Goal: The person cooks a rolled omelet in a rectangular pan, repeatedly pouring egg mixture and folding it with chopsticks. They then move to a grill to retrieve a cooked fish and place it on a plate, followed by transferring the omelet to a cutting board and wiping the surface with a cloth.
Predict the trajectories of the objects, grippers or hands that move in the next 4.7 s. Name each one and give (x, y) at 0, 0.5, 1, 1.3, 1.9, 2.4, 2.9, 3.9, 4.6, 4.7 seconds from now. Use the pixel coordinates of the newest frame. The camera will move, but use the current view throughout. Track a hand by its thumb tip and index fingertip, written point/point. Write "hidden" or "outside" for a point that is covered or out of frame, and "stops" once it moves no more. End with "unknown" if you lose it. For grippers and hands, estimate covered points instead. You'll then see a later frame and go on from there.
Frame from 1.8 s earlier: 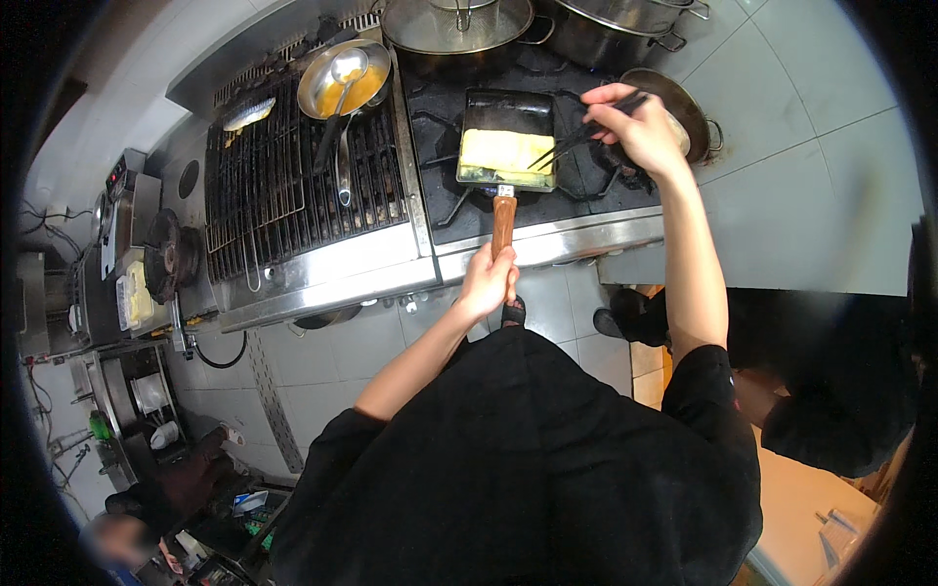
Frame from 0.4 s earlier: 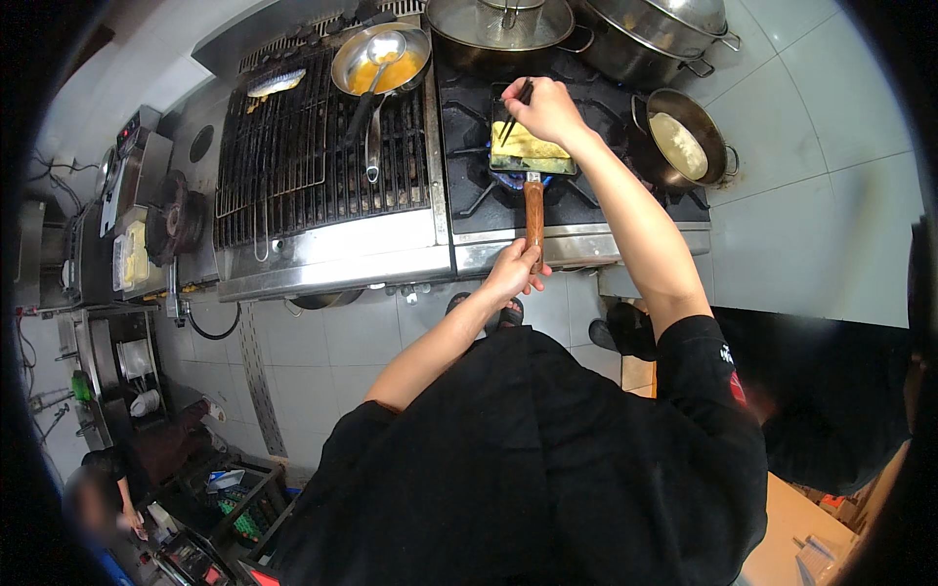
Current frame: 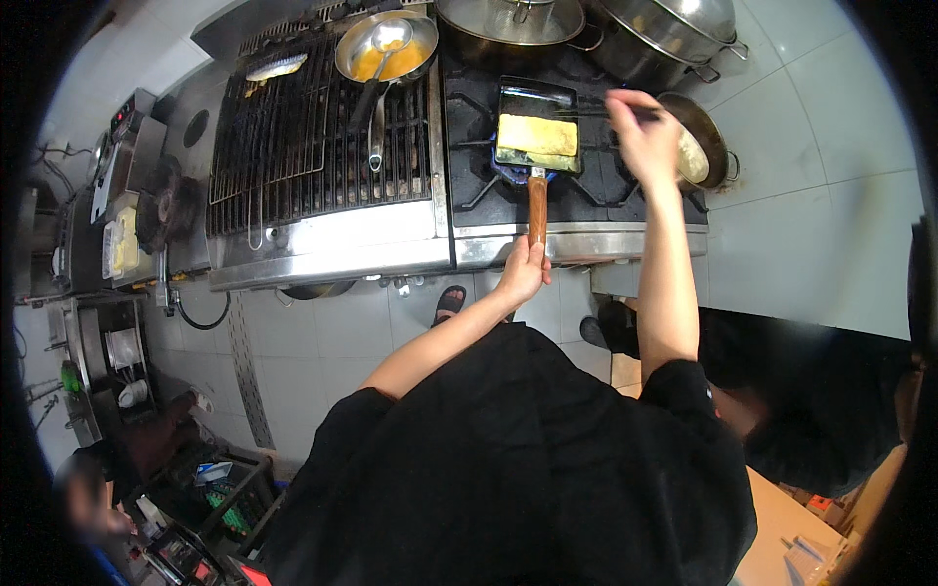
rectangular black pan with wooden handle: (536, 127) (538, 121) (551, 123) (551, 123) (551, 123) (551, 123) (551, 123) (560, 132) (591, 228) (591, 228)
pair of black chopsticks: (608, 114) (655, 284) hidden hidden hidden (377, 485) (472, 492) (688, 202) (607, 232) (607, 231)
yellow rolled omelet: (536, 138) (537, 131) (547, 133) (547, 133) (547, 133) (547, 133) (547, 133) (547, 133) (535, 230) (536, 228)
left hand: (538, 242)/(542, 249) (535, 242)/(539, 251) (383, 326)/(378, 330) (385, 326)/(379, 323) (486, 312)/(480, 312) (530, 468)/(531, 457) (464, 363)/(465, 359) (525, 229)/(525, 245) (487, 331)/(479, 350) (487, 332)/(480, 350)
right hand: (611, 106)/(609, 102) (669, 284)/(668, 280) (573, 372)/(576, 370) (518, 415)/(519, 414) (479, 458)/(485, 457) (390, 487)/(387, 487) (482, 485)/(480, 486) (711, 195)/(701, 182) (639, 215)/(628, 210) (638, 218)/(627, 212)

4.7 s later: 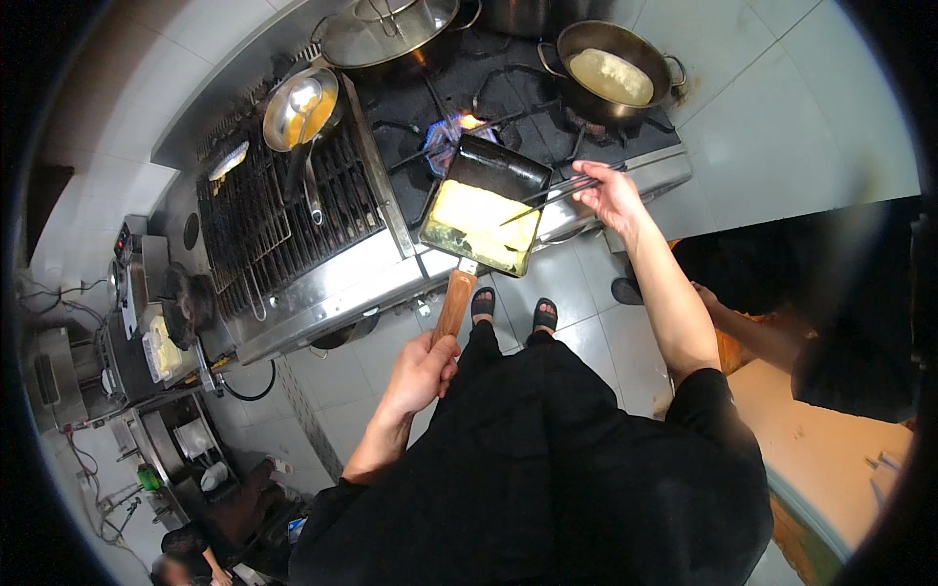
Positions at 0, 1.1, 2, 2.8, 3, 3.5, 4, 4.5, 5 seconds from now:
rectangular black pan with wooden handle: (485, 207) (403, 140) (480, 91) (462, 84) (447, 113) (444, 146) (438, 148) (442, 143) (445, 143)
pair of black chopsticks: (560, 192) (651, 189) (620, 140) (565, 108) (575, 107) (489, 136) (437, 142) (495, 116) (476, 112)
yellow rolled omelet: (484, 218) (454, 162) (496, 146) (482, 137) (471, 150) (461, 165) (444, 170) (462, 165) (464, 165)
left hand: (451, 337)/(453, 355) (433, 317)/(453, 330) (483, 312)/(491, 309) (489, 288)/(496, 288) (488, 280)/(498, 289) (494, 235)/(501, 248) stops
right hand: (586, 165)/(573, 165) (753, 203)/(734, 156) (680, 152)/(666, 133) (585, 115)/(567, 100) (601, 109)/(588, 95) (487, 130)/(484, 122) (430, 132)/(433, 127) (489, 110)/(492, 106) (467, 110)/(467, 105)

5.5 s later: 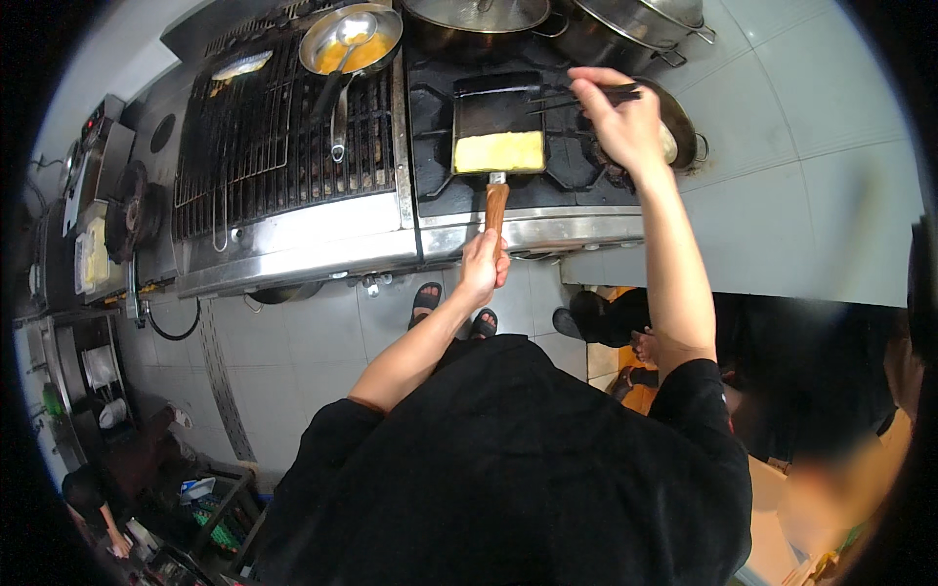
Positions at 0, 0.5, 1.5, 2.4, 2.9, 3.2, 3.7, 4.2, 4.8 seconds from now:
rectangular black pan with wooden handle: (498, 126) (511, 121) (502, 122) (488, 126) (501, 111) (500, 109) (494, 116) (511, 136) (511, 147)
pair of black chopsticks: (583, 97) (568, 83) (563, 119) (562, 153) (564, 140) (549, 143) (552, 145) (555, 135) (644, 165)
left hand: (490, 228)/(503, 245) (494, 233)/(513, 252) (501, 232)/(514, 253) (482, 241)/(481, 255) (485, 240)/(473, 248) (483, 240)/(471, 245) (477, 241)/(469, 250) (501, 237)/(505, 252) (499, 240)/(505, 257)
right hand: (580, 84)/(576, 75) (561, 64)/(556, 54) (554, 97)/(550, 92) (564, 137)/(562, 129) (579, 122)/(572, 110) (550, 126)/(543, 116) (557, 126)/(553, 117) (554, 130)/(552, 126) (664, 152)/(653, 142)

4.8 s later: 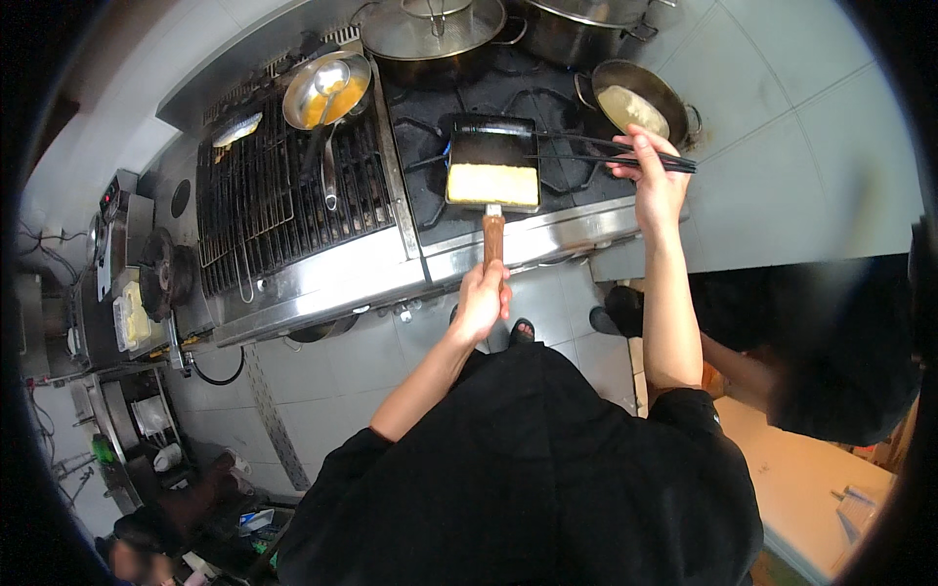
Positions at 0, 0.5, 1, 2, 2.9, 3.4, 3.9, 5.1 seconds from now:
rectangular black pan with wooden handle: (492, 163) (476, 189) (468, 222) (476, 183) (478, 143) (483, 96) (483, 99) (469, 135)
pair of black chopsticks: (623, 154) (574, 176) (578, 189) (616, 137) (624, 128) (678, 205) (646, 153) (639, 251)
yellow rolled omelet: (492, 185) (471, 191) (470, 218) (482, 157) (483, 126) (479, 135) (478, 162) (474, 155)
left hand: (497, 256)/(507, 271) (472, 307)/(479, 323) (450, 335)/(460, 352) (450, 333)/(459, 344) (448, 324)/(457, 329) (465, 275)/(491, 289) (480, 305)/(482, 307) (503, 221)/(509, 232)
right hand: (639, 135)/(628, 127) (600, 157)/(588, 154) (595, 170)/(583, 168) (644, 113)/(628, 108) (662, 111)/(645, 99) (745, 248)/(741, 200) (671, 162)/(660, 141) (659, 262)/(655, 248)

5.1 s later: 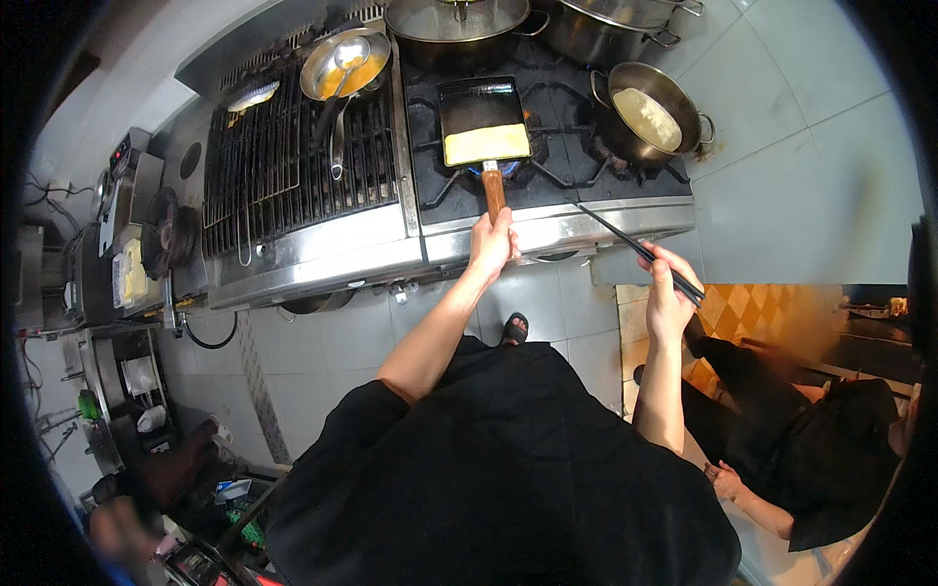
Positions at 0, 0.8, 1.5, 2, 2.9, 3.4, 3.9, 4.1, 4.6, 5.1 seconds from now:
rectangular black pan with wooden handle: (484, 123) (468, 119) (498, 132) (648, 218) (729, 346) (803, 232) (806, 130) (797, 111) (775, 97) (777, 97)
pair of black chopsticks: (639, 251) (660, 333) (683, 274) (704, 329) (774, 455) (787, 426) (830, 338) (841, 305) (847, 261) (845, 262)
yellow rolled omelet: (487, 144) (468, 137) (496, 166) (612, 251) (719, 366) (808, 252) (821, 153) (815, 134) (806, 126) (818, 137)
left hand: (507, 209)/(512, 221) (487, 268)/(481, 278) (499, 264)/(492, 278) (550, 336)/(543, 335) (681, 408)/(669, 409) (801, 300)/(798, 300) (826, 189)/(827, 194) (826, 173)/(826, 175) (815, 161)/(814, 164) (815, 162)/(809, 157)
right hand: (658, 264)/(655, 250) (672, 344)/(673, 335) (688, 283)/(690, 266) (696, 337)/(700, 327) (771, 458)/(777, 452) (786, 423)/(790, 420) (830, 340)/(832, 337) (842, 309)/(843, 306) (848, 264)/(848, 261) (846, 265)/(846, 262)

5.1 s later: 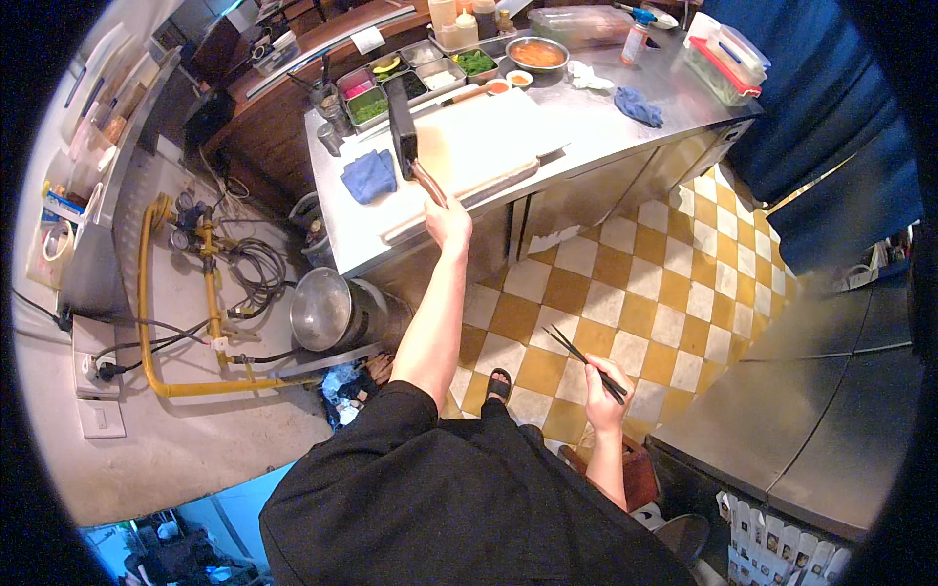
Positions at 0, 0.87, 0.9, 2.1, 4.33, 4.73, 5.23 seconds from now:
rectangular black pan with wooden handle: (402, 129) (343, 227) (342, 248) (190, 539) hidden hidden hidden
pair of black chopsticks: (586, 363) (571, 317) (565, 318) (260, 542) (184, 541) (214, 576) outside
yellow rolled omelet: (406, 161) (434, 165) (434, 165) (434, 165) hidden hidden hidden
left hand: (450, 198)/(439, 198) (389, 367)/(385, 369) (390, 385)/(385, 386) (246, 572)/(245, 571) unknown
right hand: (592, 367)/(591, 361) (575, 322)/(571, 316) (570, 319)/(565, 314) (265, 545)/(261, 544) (182, 540)/(182, 540) (213, 574)/(216, 576) outside

